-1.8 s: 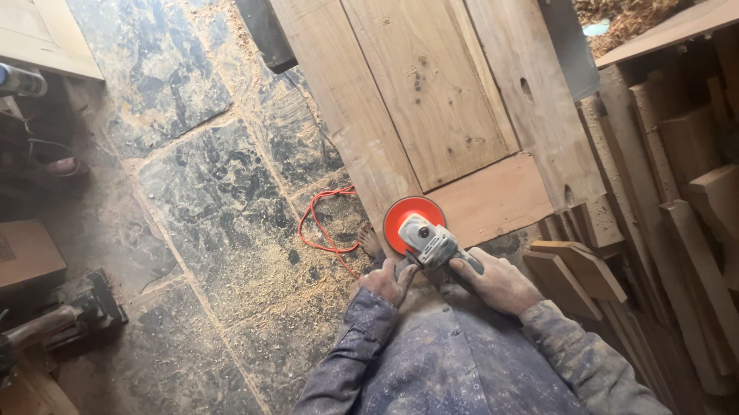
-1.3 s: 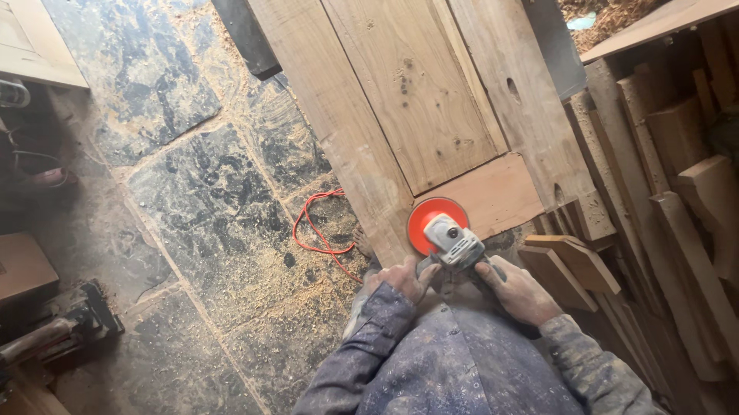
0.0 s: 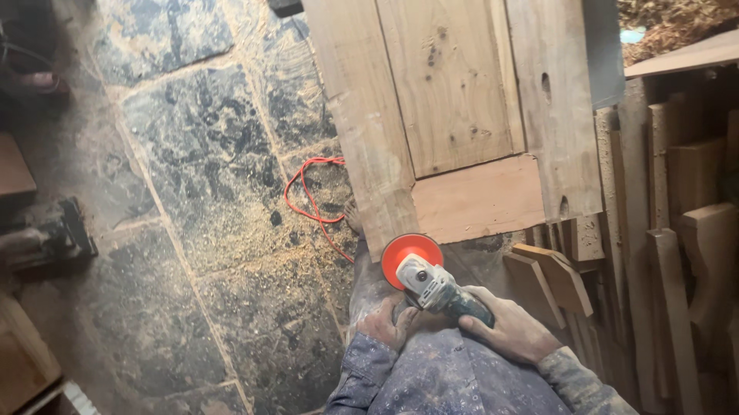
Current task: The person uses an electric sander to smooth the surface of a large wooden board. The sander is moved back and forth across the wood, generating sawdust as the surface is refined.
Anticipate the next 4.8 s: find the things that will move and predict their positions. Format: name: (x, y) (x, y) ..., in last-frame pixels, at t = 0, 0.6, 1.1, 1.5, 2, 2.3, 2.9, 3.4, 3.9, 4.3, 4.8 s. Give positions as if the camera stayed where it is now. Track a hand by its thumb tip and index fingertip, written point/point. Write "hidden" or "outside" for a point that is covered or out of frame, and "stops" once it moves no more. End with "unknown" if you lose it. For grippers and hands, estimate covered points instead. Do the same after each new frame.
angle grinder sander with orange disc: (431, 284) (434, 252) (437, 250) (435, 244) (437, 233) (439, 230) (448, 284) (438, 225) (405, 257) (415, 204) (399, 228)
left hand: (415, 309)/(400, 298) (417, 275)/(392, 277) (420, 270)/(394, 275) (418, 263)/(391, 267) (417, 257)/(392, 261) (419, 255)/(397, 261) (429, 309)/(409, 310) (414, 249)/(398, 248) (392, 281)/(375, 285) (402, 230)/(385, 240) (397, 257)/(391, 256)
right hand: (462, 321)/(463, 293) (468, 297)/(475, 267) (472, 292)/(478, 264) (468, 286)/(473, 259) (473, 278)/(479, 253) (476, 273)/(481, 250) (485, 325)/(489, 293) (474, 267)/(479, 240) (441, 294)/(449, 260) (447, 234)/(456, 204) (426, 239)/(426, 207)

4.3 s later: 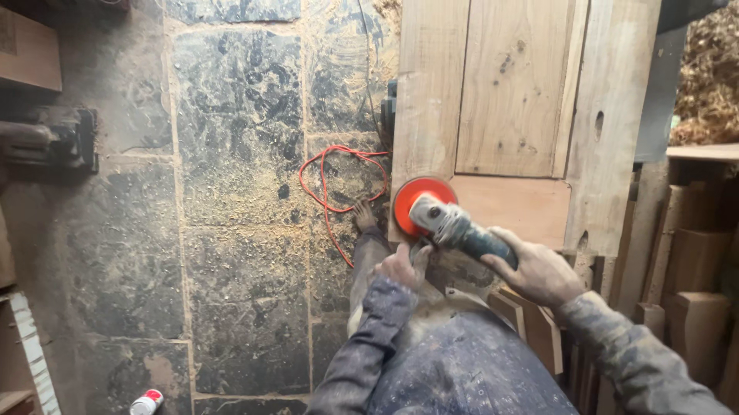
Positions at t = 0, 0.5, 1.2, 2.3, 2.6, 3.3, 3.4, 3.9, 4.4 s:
angle grinder sander with orange disc: (447, 222) (420, 244) (423, 194) (409, 210) (403, 272) (454, 224) (466, 231) (422, 405) (431, 414)
left hand: (430, 247)/(408, 255) (412, 272)/(402, 270) (413, 228)/(399, 234) (401, 257)/(390, 244) (405, 300)/(388, 298) (443, 248)/(423, 259) (456, 254)/(432, 266) outside/(391, 413) outside
right hand: (484, 257)/(490, 227) (458, 258)/(456, 226) (461, 211)/(462, 187) (455, 233)/(457, 204) (444, 287)/(441, 254) (489, 252)/(496, 225) (501, 263)/(510, 237) outside/(454, 388) outside/(468, 402)

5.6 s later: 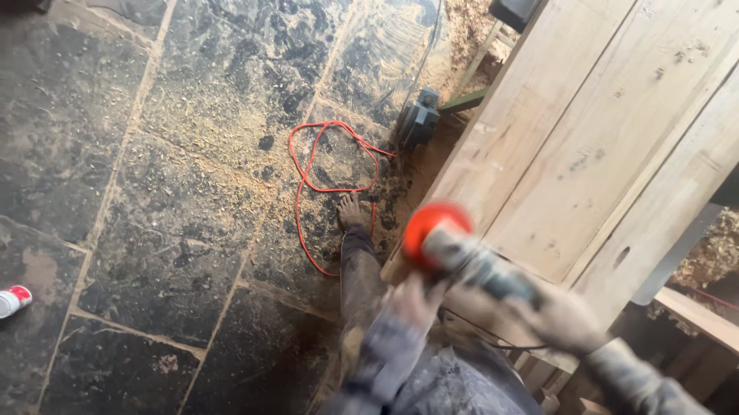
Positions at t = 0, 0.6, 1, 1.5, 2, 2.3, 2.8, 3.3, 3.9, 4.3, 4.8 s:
angle grinder sander with orange disc: (462, 258) (465, 209) (479, 66) (464, 44) (425, 209) (412, 280) (411, 287) (401, 297) (407, 292) (407, 277) (396, 332)
left hand: (446, 282)/(419, 280) (442, 239)/(416, 244) (450, 87)/(419, 98) (438, 56)/(405, 68) (398, 229)/(371, 224) (386, 295)/(363, 284) (376, 302)/(380, 289) (378, 307)/(353, 296) (383, 299)/(359, 288) (387, 286)/(365, 272) (377, 345)/(354, 331)
right hand: (507, 302)/(518, 263) (504, 245)/(511, 216) (508, 111)/(514, 101) (486, 92)/(493, 90) (442, 260)/(453, 239) (425, 328)/(440, 304) (422, 335)/(433, 310) (412, 344)/(423, 322) (413, 337)/(423, 317) (412, 321)/(420, 304) (400, 376)/(411, 356)

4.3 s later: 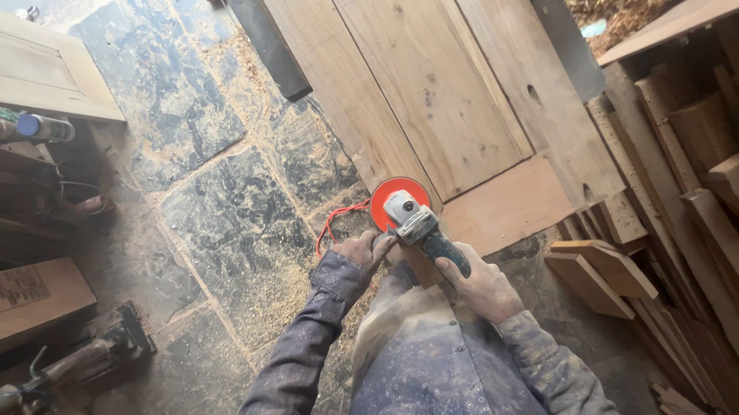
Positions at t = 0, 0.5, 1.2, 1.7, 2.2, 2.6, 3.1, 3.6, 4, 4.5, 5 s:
angle grinder sander with orange disc: (416, 224) (450, 289) (444, 277) (403, 225) (375, 166) (344, 94) (346, 55) (387, 138) (413, 221) (432, 303) (421, 283)
left hand: (394, 240)/(376, 242) (431, 309)/(408, 309) (419, 297)/(396, 290) (379, 226)/(362, 216) (344, 163)/(329, 155) (316, 86)/(298, 85) (310, 47)/(299, 47) (360, 131)/(350, 118) (392, 208)/(390, 192) (420, 292)/(415, 269) (407, 269)/(405, 255)
right hand: (442, 262)/(453, 245) (477, 333)/(488, 309) (472, 334)/(476, 305) (405, 278)/(416, 267) (371, 218)/(383, 213) (344, 147)/(358, 153) (338, 105)/(357, 122) (377, 182)/(385, 186) (395, 266)/(400, 264) (405, 340)/(408, 329) (396, 325)/(399, 314)

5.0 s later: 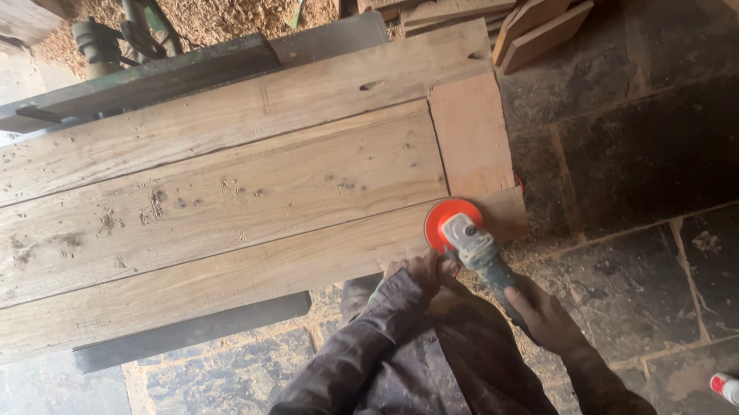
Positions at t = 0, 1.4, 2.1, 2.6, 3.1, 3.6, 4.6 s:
angle grinder sander with orange disc: (473, 247) (475, 242) (459, 248) (442, 250) (400, 261) (436, 253) (318, 301)
left hand: (452, 261)/(439, 256) (458, 263)/(435, 257) (437, 265)/(417, 266) (419, 272)/(402, 272) (393, 297)/(372, 281) (423, 290)/(405, 272) (300, 344)/(303, 324)
right hand: (513, 290)/(506, 275) (512, 282)/(508, 272) (496, 288)/(497, 280) (483, 289)/(485, 280) (443, 295)/(446, 282) (485, 293)/(483, 285) (363, 324)/(359, 305)

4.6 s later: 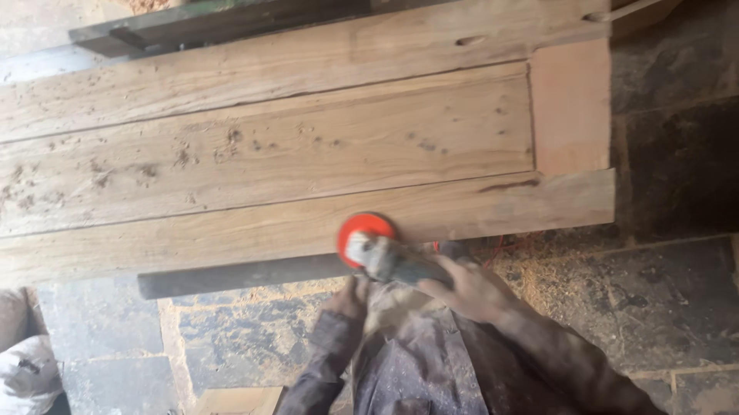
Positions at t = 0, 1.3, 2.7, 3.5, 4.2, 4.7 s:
angle grinder sander with orange disc: (383, 256) (614, 264) (513, 256) (552, 228) (527, 215) (634, 210)
left hand: (361, 294)/(364, 275) (603, 272)/(574, 264) (489, 277)/(472, 268) (514, 243)/(518, 230) (504, 233)/(486, 231) (617, 222)/(584, 217)
right hand: (429, 284)/(423, 267) (638, 317)/(623, 304) (554, 303)/(556, 285) (587, 274)/(571, 263) (576, 259)/(569, 244) (666, 259)/(647, 248)

